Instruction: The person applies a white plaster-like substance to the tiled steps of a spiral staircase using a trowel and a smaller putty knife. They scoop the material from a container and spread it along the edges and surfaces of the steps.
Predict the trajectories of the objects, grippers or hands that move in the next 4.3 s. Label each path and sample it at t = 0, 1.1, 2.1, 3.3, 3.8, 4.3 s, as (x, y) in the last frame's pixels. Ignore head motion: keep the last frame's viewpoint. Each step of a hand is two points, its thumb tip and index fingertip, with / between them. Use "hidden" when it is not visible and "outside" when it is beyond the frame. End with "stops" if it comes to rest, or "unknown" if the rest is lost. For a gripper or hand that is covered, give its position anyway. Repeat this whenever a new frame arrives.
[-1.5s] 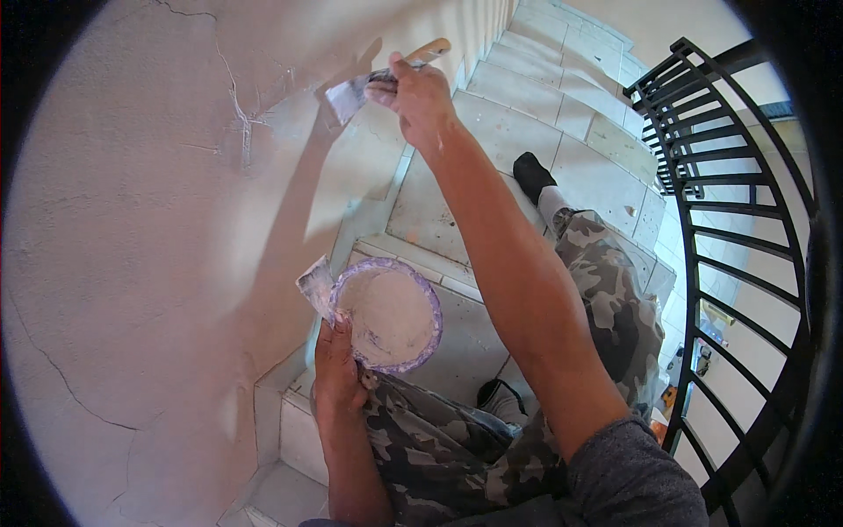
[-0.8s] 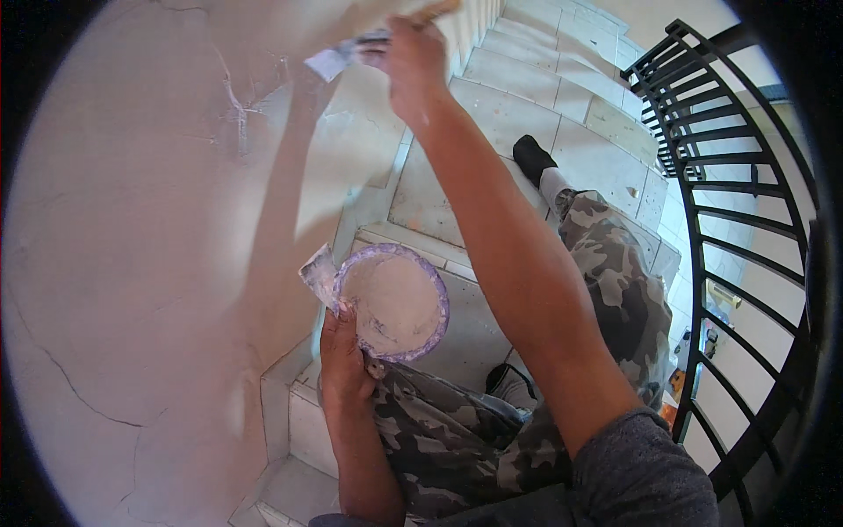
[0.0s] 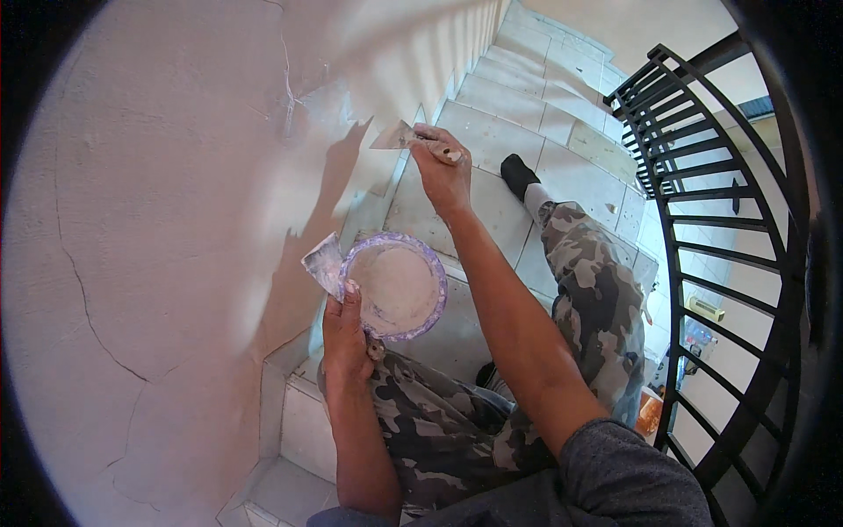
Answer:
wide scraper with wooden handle: (414, 140) (397, 61) (392, 88) (522, 186) (496, 192) (657, 238)
small putty knife: (331, 274) (334, 274) (342, 267) (393, 244) (340, 256) (482, 271)
purple plaster container: (393, 286) (369, 314) (355, 342) (414, 304) (411, 319) (411, 319)
left hand: (348, 283)/(358, 274) (351, 279)/(358, 268) (357, 271)/(361, 260) (414, 262)/(402, 254) (358, 256)/(347, 261) (458, 302)/(472, 299)
right hand: (415, 144)/(421, 130) (403, 57)/(406, 50) (383, 92)/(382, 86) (545, 183)/(534, 170) (517, 187)/(510, 175) (647, 277)/(653, 259)

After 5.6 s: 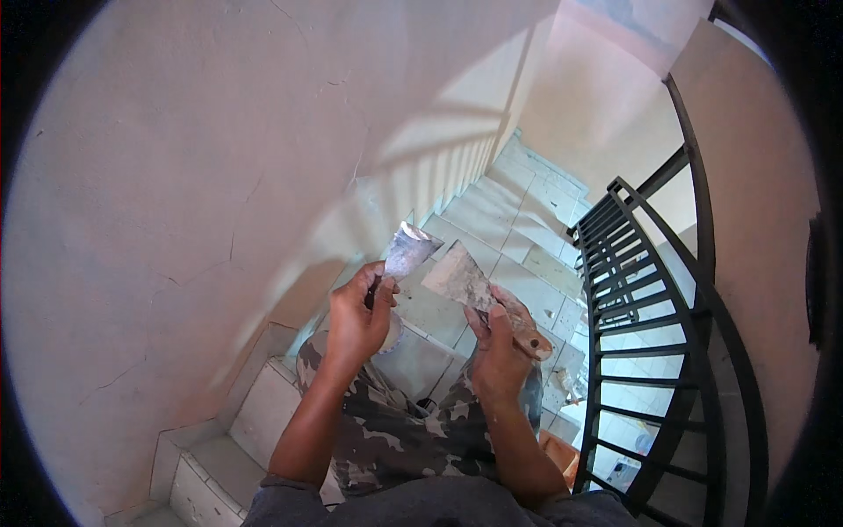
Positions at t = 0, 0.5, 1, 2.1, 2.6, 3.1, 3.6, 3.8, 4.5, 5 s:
wide scraper with wooden handle: (486, 298) (457, 297) (425, 230) (327, 191) (377, 183) (380, 196) (379, 207) (363, 208) (391, 198) (386, 205)
small putty knife: (398, 263) (386, 282) (353, 279) (381, 283) (378, 292) (369, 302) (368, 305) (378, 297) (379, 300) (378, 304)
left hand: (386, 283)/(392, 273) (370, 308)/(382, 281) (356, 292)/(354, 278) (369, 303)/(367, 295) (372, 303)/(370, 294) (368, 307)/(370, 298) (370, 308)/(370, 306) (369, 308)/(367, 306) (372, 307)/(374, 299) (375, 309)/(376, 300)
right hand: (496, 309)/(497, 292) (472, 304)/(468, 290) (434, 232)/(432, 222) (320, 200)/(330, 179) (370, 195)/(376, 175) (370, 208)/(377, 186) (370, 218)/(377, 199) (356, 222)/(362, 201) (386, 199)/(387, 196) (384, 207)/(382, 202)

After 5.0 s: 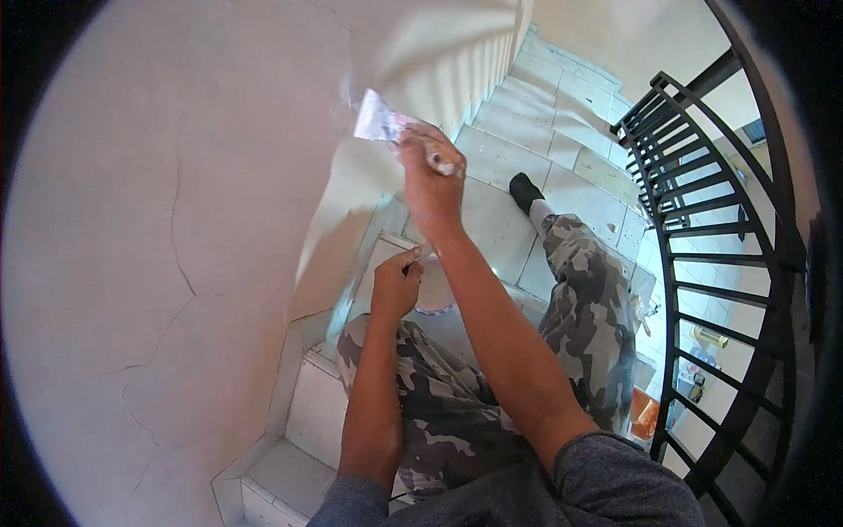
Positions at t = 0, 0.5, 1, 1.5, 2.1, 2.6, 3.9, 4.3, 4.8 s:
wide scraper with wooden handle: (406, 133) (402, 91) (452, 49) (384, 52) (364, 95) (376, 88) (421, 86) (494, 182) (518, 343)
small putty knife: (423, 257) (432, 247) (428, 243) (427, 246) (418, 259) (428, 244) (416, 235) (404, 272) (364, 352)
left hand: (420, 265)/(420, 251) (423, 262)/(420, 248) (421, 261)/(420, 249) (418, 261)/(419, 248) (421, 261)/(422, 251) (421, 261)/(419, 247) (414, 252)/(417, 249) (387, 278)/(406, 293) (347, 352)/(375, 346)
right hand: (402, 137)/(398, 130) (410, 75)/(410, 86) (469, 39)/(454, 37) (371, 63)/(380, 43) (352, 110)/(360, 71) (377, 100)/(373, 75) (432, 88)/(422, 77) (518, 226)/(502, 214) (539, 393)/(527, 394)

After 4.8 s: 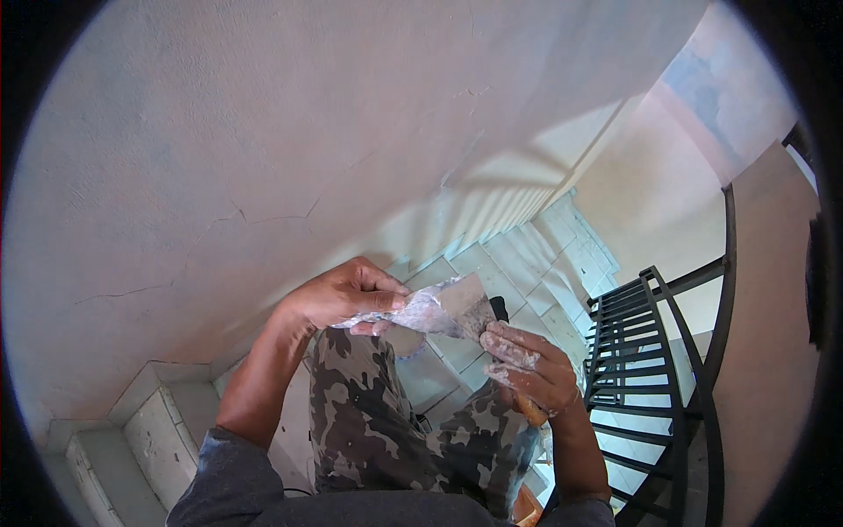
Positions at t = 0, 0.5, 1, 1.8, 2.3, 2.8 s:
wide scraper with wooden handle: (495, 337) (528, 344) (494, 335) (508, 270) (489, 165) (450, 149)
small putty knife: (408, 311) (405, 280) (434, 305) (398, 281) (402, 280) (388, 291)
left hand: (405, 303)/(412, 313) (388, 280)/(396, 285) (419, 314)/(432, 297) (379, 300)/(392, 279) (387, 299)/(396, 283) (387, 295)/(395, 279)
right hand: (494, 376)/(491, 366) (527, 368)/(527, 357) (510, 349)/(505, 335) (520, 283)/(517, 268) (481, 169)/(491, 158) (429, 158)/(454, 138)

